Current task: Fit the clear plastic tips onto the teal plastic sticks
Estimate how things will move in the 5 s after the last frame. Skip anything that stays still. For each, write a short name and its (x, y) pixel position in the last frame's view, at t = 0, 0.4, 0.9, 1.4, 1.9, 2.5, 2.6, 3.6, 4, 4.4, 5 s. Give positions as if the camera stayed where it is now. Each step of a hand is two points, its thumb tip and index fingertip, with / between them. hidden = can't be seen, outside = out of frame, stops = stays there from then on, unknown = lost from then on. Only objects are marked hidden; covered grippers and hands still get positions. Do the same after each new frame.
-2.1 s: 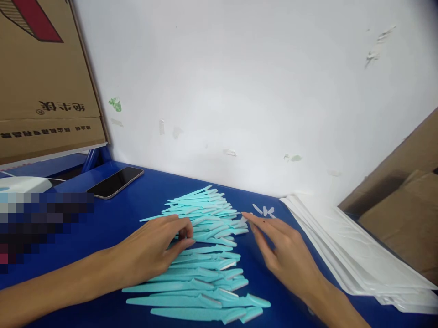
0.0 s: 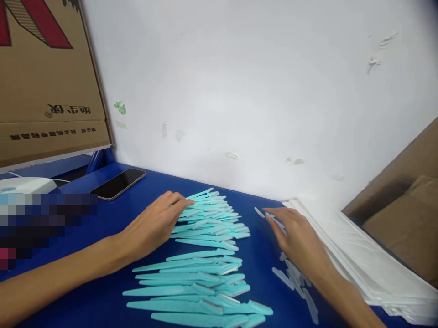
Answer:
teal plastic stick: (200, 254) (200, 254) (199, 255) (197, 236) (193, 226) (192, 217) (192, 217) (198, 236) (198, 238) (195, 222) (191, 217)
clear plastic tip: hidden hidden (263, 224) (267, 213) (237, 230) (234, 236) (233, 236) (230, 244) (223, 243) hidden hidden
left hand: (181, 210)/(193, 205) (193, 243)/(195, 247) (195, 256)/(193, 256) (193, 241)/(193, 247) (189, 225)/(188, 231) (188, 219)/(189, 223) (188, 219)/(189, 223) (193, 235)/(198, 237) (192, 237)/(200, 241) (191, 225)/(195, 226) (188, 225)/(190, 223)
right hand: (268, 219)/(261, 210) (269, 224)/(263, 217) (266, 224)/(263, 227) (272, 218)/(265, 218) (249, 244)/(239, 244) (250, 249)/(235, 251) (250, 249)/(235, 252) (244, 250)/(231, 241) (247, 251)/(223, 242) (253, 235)/(242, 223) (260, 231)/(252, 214)

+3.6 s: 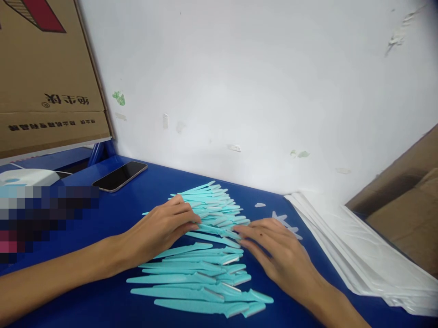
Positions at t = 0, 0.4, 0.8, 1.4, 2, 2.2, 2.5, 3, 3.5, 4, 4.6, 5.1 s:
teal plastic stick: (201, 226) (200, 228) (197, 212) (193, 207) hidden hidden hidden hidden hidden hidden hidden hidden
teal plastic stick: (181, 250) (181, 250) (181, 250) (181, 250) (181, 250) (184, 248) (182, 247) (180, 248) (193, 233) (198, 229) (201, 251) (201, 233)
clear plastic tip: (260, 205) (260, 205) (260, 205) (260, 205) (259, 216) (260, 214) (249, 217) (236, 230) (229, 237) (233, 235) (222, 253) (225, 236)
left hand: (195, 225)/(200, 227) (194, 227)/(202, 232) (192, 216)/(197, 217) (190, 215)/(191, 214) (188, 249)/(188, 249) (188, 249)/(184, 251) (185, 249)/(183, 249) (184, 248)/(180, 249) (194, 237)/(193, 241) (197, 235)/(199, 234) (199, 252)/(204, 251) (190, 236)/(207, 232)
right hand: (247, 241)/(234, 232) (251, 242)/(226, 232) (256, 226)/(245, 214) (263, 222)/(255, 206) (265, 219)/(256, 218) (269, 217)/(258, 214) (261, 221)/(249, 216) (250, 237)/(238, 232) (245, 242)/(236, 237) (248, 239)/(240, 235) (233, 256)/(225, 250) (238, 243)/(227, 233)

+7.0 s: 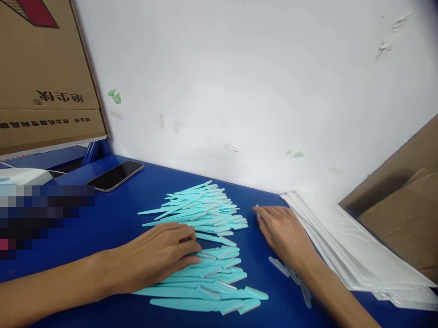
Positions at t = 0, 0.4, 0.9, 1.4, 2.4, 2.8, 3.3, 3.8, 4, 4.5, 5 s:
teal plastic stick: (195, 252) (195, 253) (192, 246) (193, 229) (195, 234) (195, 235) (195, 250) (201, 225) (203, 224) (188, 204) hidden
clear plastic tip: (257, 209) (259, 207) (254, 216) (223, 234) (222, 239) (220, 239) (218, 255) (232, 224) (235, 222) hidden hidden
left hand: (196, 259)/(200, 259) (193, 261)/(200, 256) (194, 248)/(198, 249) (193, 233)/(198, 230) (192, 238)/(198, 233) (192, 237)/(197, 233) (194, 250)/(200, 246) (191, 230)/(201, 224) (191, 227)/(199, 223) (183, 206)/(185, 204) (187, 216)/(196, 212)
right hand: (261, 217)/(253, 208) (261, 214)/(255, 206) (258, 220)/(250, 213) (239, 243)/(228, 234) (235, 242)/(224, 237) (232, 245)/(221, 239) (219, 253)/(210, 255) (237, 227)/(232, 224) (243, 220)/(237, 217) (280, 212)/(275, 210) (272, 215)/(269, 218)

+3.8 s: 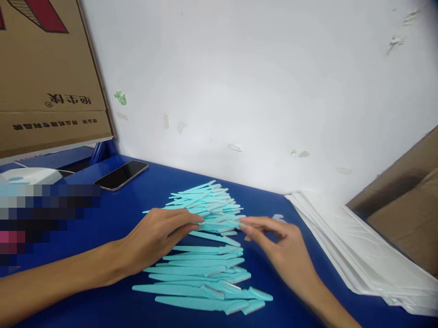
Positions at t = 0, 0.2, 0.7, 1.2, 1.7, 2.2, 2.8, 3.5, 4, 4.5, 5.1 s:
teal plastic stick: (207, 224) (208, 223) (193, 204) hidden hidden hidden hidden hidden hidden hidden hidden
teal plastic stick: hidden hidden hidden (197, 211) (202, 227) (202, 239) (193, 195) hidden hidden hidden hidden
clear plastic tip: hidden hidden (279, 217) (272, 214) (241, 223) (220, 241) hidden hidden hidden hidden hidden
teal plastic stick: hidden hidden (198, 250) (198, 250) (198, 250) (198, 250) (198, 250) (198, 250) (199, 238) (198, 222) (202, 228)
clear plastic tip: hidden hidden hidden hidden hidden hidden hidden (278, 224) (265, 216) (243, 231) (236, 236)
left hand: (196, 229)/(206, 223) (196, 225)/(204, 222) (188, 205)/(190, 203) (192, 214)/(201, 211) (196, 231)/(206, 225) (201, 246)/(213, 241) (181, 203)/(197, 194) (197, 247)/(204, 246) (199, 242)/(200, 248) (195, 223)/(198, 228) (196, 231)/(202, 234)
right hand: (243, 226)/(237, 224) (248, 219)/(242, 216) (285, 212)/(280, 210) (276, 215)/(273, 218) (252, 229)/(240, 222) (235, 251)/(219, 242) (275, 210)/(269, 206) (281, 222)/(282, 229) (270, 218)/(261, 214) (246, 236)/(240, 232) (242, 243)/(232, 236)

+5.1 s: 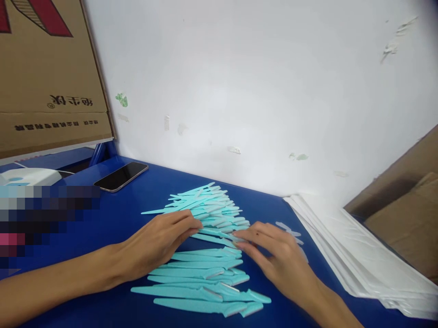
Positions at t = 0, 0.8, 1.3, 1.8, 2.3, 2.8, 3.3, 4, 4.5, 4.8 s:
teal plastic stick: (201, 230) (191, 201) hidden hidden hidden hidden hidden hidden hidden hidden
teal plastic stick: hidden (196, 256) (196, 256) (197, 255) (200, 249) (195, 232) (198, 232) (202, 251) (191, 202) (192, 200)
clear plastic tip: hidden hidden (281, 226) (277, 217) (249, 222) (243, 221) (243, 228) (225, 247) hidden hidden
left hand: (195, 232)/(201, 235) (179, 209)/(195, 202) (196, 258)/(200, 254) (195, 257)/(199, 259) (197, 249)/(199, 254) (197, 237)/(197, 234) (195, 235)/(195, 243) (195, 256)/(197, 264) (181, 211)/(194, 205) (188, 219)/(200, 207)
right hand: (240, 244)/(230, 238) (278, 216)/(275, 210) (289, 230)/(288, 231) (294, 225)/(274, 218) (257, 227)/(246, 221) (255, 231)/(242, 223) (254, 238)/(244, 237) (237, 256)/(228, 255) (261, 232)/(245, 224) (266, 223)/(257, 215)

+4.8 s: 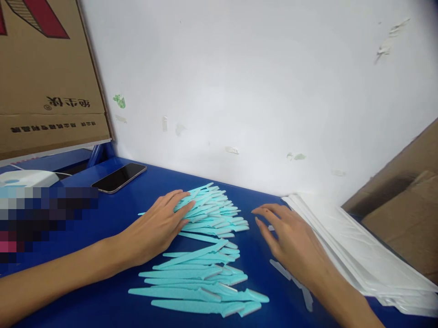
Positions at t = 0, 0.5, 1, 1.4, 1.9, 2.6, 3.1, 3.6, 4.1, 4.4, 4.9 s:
teal plastic stick: (190, 255) (193, 253) (197, 238) (198, 233) (199, 234) (199, 231) (188, 205) hidden hidden hidden hidden
clear plastic tip: (272, 228) (262, 226) (261, 225) (256, 217) (231, 237) (223, 232) hidden hidden hidden hidden hidden
teal plastic stick: hidden hidden hidden hidden hidden hidden (195, 252) (198, 252) (198, 248) (198, 243) (199, 227)
clear plastic tip: hidden hidden hidden hidden hidden hidden (280, 269) (279, 267) (261, 259) (254, 251) (238, 235)
left hand: (184, 218)/(197, 206) (193, 256)/(198, 256) (194, 237)/(198, 240) (191, 234)/(196, 238) (189, 233)/(195, 237) (184, 231)/(201, 230) (171, 216)/(195, 205) (196, 255)/(203, 254) (195, 248)/(200, 252) (196, 244)/(200, 249) (188, 230)/(196, 231)
right hand: (262, 222)/(253, 214) (273, 228)/(269, 234) (276, 230)/(265, 228) (261, 222)/(252, 217) (242, 243)/(228, 238) (237, 243)/(223, 229) (262, 217)/(253, 207) (281, 264)/(279, 263) (261, 250)/(259, 257) (257, 243)/(257, 253) (247, 238)/(236, 229)

